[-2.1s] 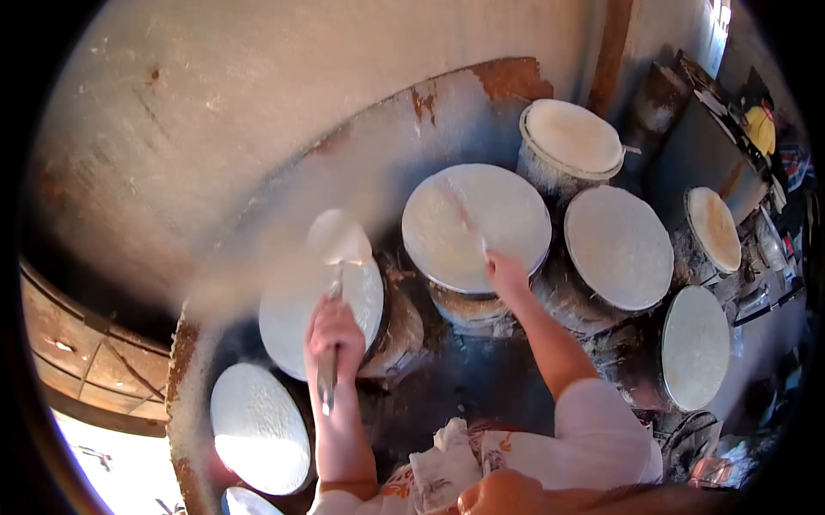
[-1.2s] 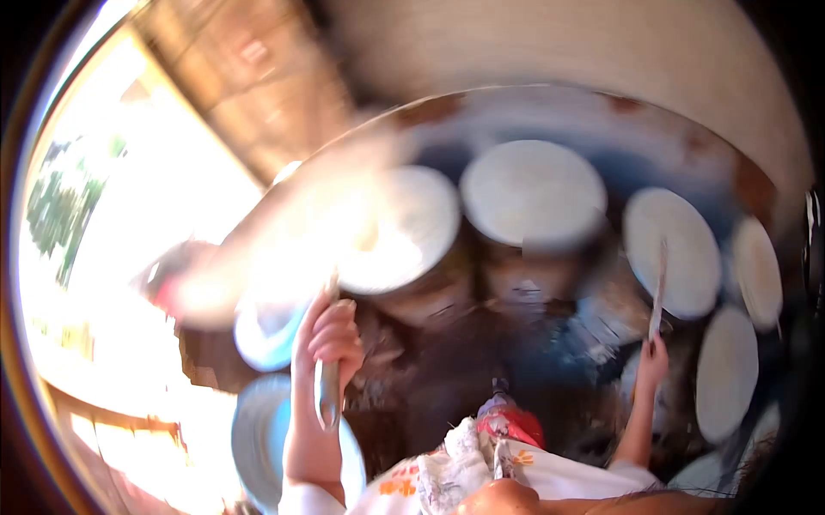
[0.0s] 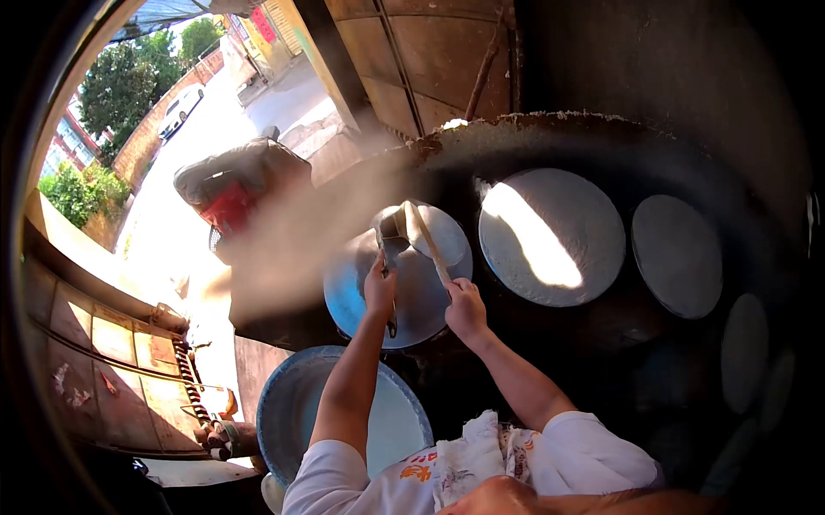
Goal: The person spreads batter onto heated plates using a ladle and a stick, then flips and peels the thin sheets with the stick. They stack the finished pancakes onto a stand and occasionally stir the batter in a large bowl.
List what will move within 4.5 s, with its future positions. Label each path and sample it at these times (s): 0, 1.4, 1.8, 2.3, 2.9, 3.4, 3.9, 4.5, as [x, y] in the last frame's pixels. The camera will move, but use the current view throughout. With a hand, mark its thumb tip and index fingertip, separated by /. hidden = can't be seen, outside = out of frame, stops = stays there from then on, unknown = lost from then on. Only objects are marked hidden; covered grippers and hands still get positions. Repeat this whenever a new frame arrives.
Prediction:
metal ladle: [388, 261] [362, 315] [389, 329] [416, 325] [358, 348] [350, 335] [302, 432] [312, 415]
long flat wooden stick: [432, 251] [413, 215] [385, 261] [374, 239] [414, 276] [426, 300] [383, 366] [459, 342]
left hand: [391, 268]/[378, 247] [391, 329]/[365, 316] [420, 354]/[394, 339] [444, 360]/[420, 342] [390, 373]/[367, 361] [366, 347]/[345, 329] [321, 446]/[291, 420] [337, 439]/[308, 412]
right hand: [458, 298]/[451, 286] [454, 228]/[441, 221] [444, 258]/[430, 257] [423, 231]/[409, 228] [475, 240]/[459, 246] [484, 280]/[472, 284] [393, 394]/[393, 381] [477, 367]/[473, 356]

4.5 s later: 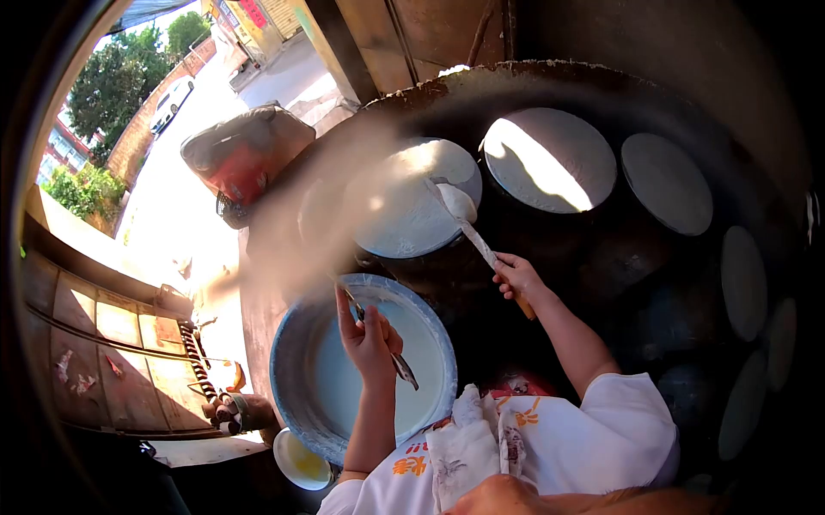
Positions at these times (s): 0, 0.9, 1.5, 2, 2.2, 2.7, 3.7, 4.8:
metal ladle: [346, 288] [430, 169] [448, 211] hidden hidden hidden hidden hidden
long flat wooden stick: [477, 241] [488, 173] [446, 201] [515, 279] [672, 295] [725, 459] hidden hidden
left hand: [372, 311]/[340, 289] [433, 172]/[426, 166] [444, 214]/[444, 224] [403, 291]/[413, 304] [562, 283]/[562, 292] [728, 380]/[729, 380] [710, 485]/[712, 480] unknown
right hand: [496, 262]/[490, 256] [521, 205]/[515, 191] [497, 241]/[490, 224] [555, 315]/[551, 297] [661, 344]/[664, 335] [705, 469]/[703, 477] outside unknown

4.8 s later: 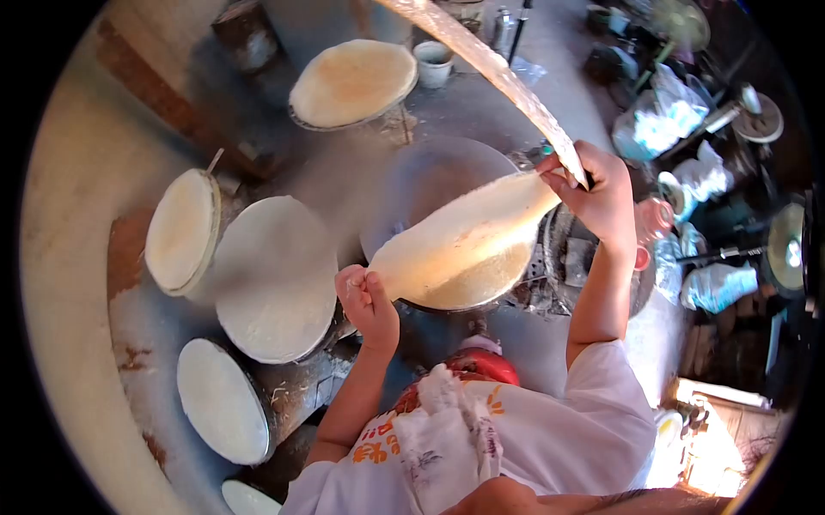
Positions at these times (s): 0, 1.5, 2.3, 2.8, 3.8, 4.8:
long flat wooden stick: [496, 71] [378, 93] [213, 313] [151, 335] [141, 359] [98, 351]
thin golden-browned pancake: [462, 241] [351, 81] stops
thin pale pancake: [222, 400] [222, 400] [222, 400] [222, 400] [214, 400] [172, 420]
left hand: [374, 274]/[370, 275] [240, 293]/[238, 286] [240, 456]/[235, 467] [203, 437]/[195, 437] [179, 439]/[181, 440] [159, 477]/[160, 479]
right hand: [548, 174]/[555, 166] [379, 108]/[373, 100] [246, 310]/[239, 297] [192, 345]/[191, 333] [174, 351]/[171, 342] [131, 362]/[129, 356]

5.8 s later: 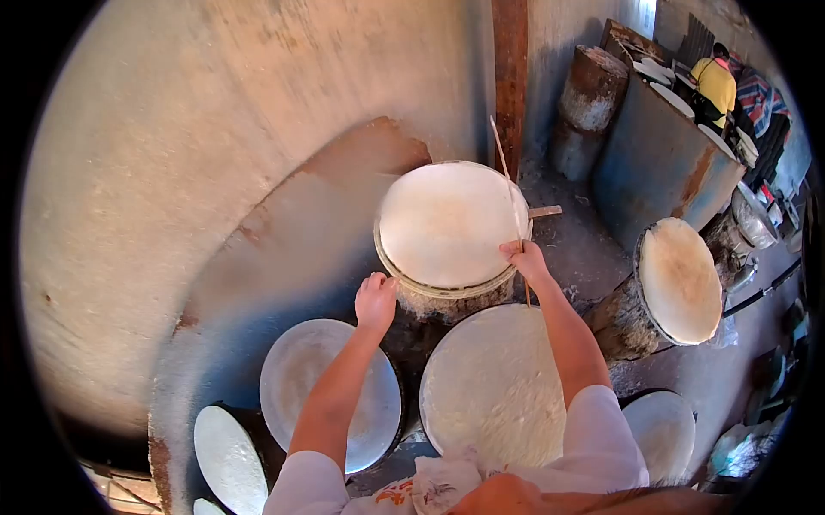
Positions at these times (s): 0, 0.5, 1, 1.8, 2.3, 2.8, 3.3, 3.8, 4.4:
long flat wooden stick: [512, 206] [569, 313] [626, 499] [643, 487] outside outside [184, 469] [174, 465] [285, 510]
dark wiping cloth: hidden hidden outside [667, 503] [577, 489] [455, 513] [332, 317] [320, 467] outside
left hand: [392, 289]/[395, 281] [463, 488]/[470, 478] outside outside outside outside [254, 506]/[249, 499] [244, 500]/[240, 495] outside
right hand: [504, 248]/[504, 251] [454, 486]/[464, 461] outside [657, 509]/[669, 502] [571, 511]/[580, 505] outside/[456, 510] [319, 322]/[333, 321] [313, 493]/[318, 487] outside

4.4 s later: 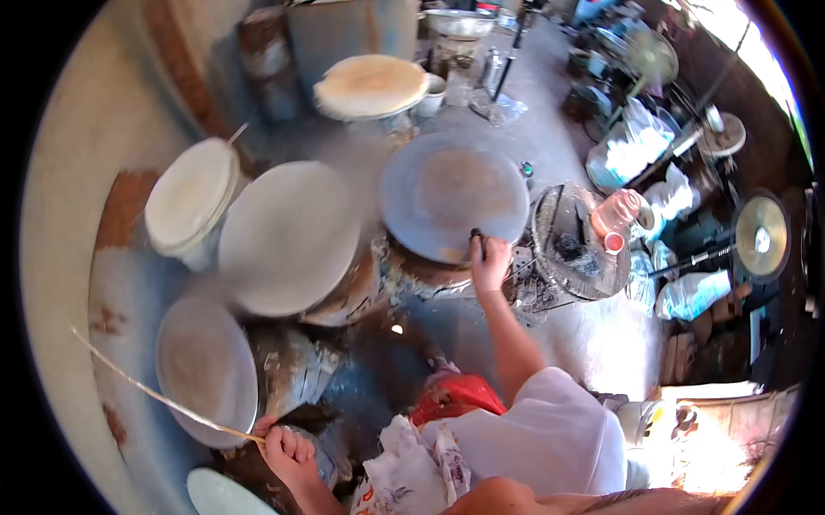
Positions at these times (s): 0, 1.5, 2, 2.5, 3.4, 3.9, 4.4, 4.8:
metal ladle: hidden hidden outside outside outside hidden outside [606, 213]
long flat wooden stick: [161, 399] [397, 217] outside outside outside outside outside [571, 257]
left hand: [273, 427]/[267, 418] [475, 291]/[478, 303] outside [550, 514]/[555, 514] outside outside outside [601, 246]/[617, 250]
right hand: [477, 240]/[481, 250] [501, 232]/[496, 225] [455, 468]/[445, 473] outside outside outside [581, 475]/[553, 483] [593, 283]/[584, 266]

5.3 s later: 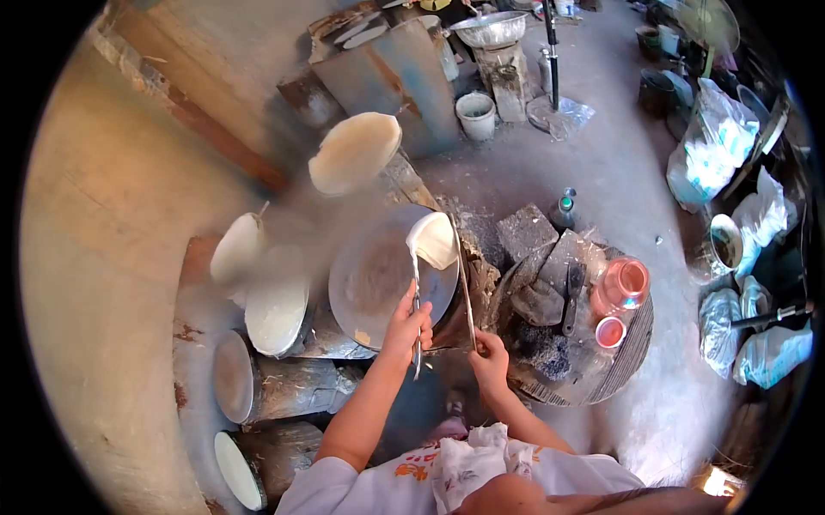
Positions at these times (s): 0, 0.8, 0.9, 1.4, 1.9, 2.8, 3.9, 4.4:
metal ladle: [418, 277] [354, 251] [352, 248] [332, 270] [321, 317] [290, 336] [254, 348] [221, 372]
long flat wooden stick: [465, 286] [406, 273] [402, 252] [402, 251] [397, 252] [363, 271] [378, 331] [351, 346]
left hand: [429, 307]/[412, 283] [358, 281]/[354, 257] [356, 285]/[350, 260] [340, 303]/[332, 281] [333, 340]/[323, 324] [308, 364]/[298, 350] [263, 376]/[255, 352] [228, 397]/[223, 370]
right hand: [473, 352]/[474, 331] [411, 326]/[409, 312] [421, 312]/[418, 299] [419, 313]/[416, 298] [434, 269]/[423, 262] [419, 265]/[406, 264] [395, 365]/[393, 350] [347, 374]/[356, 369]

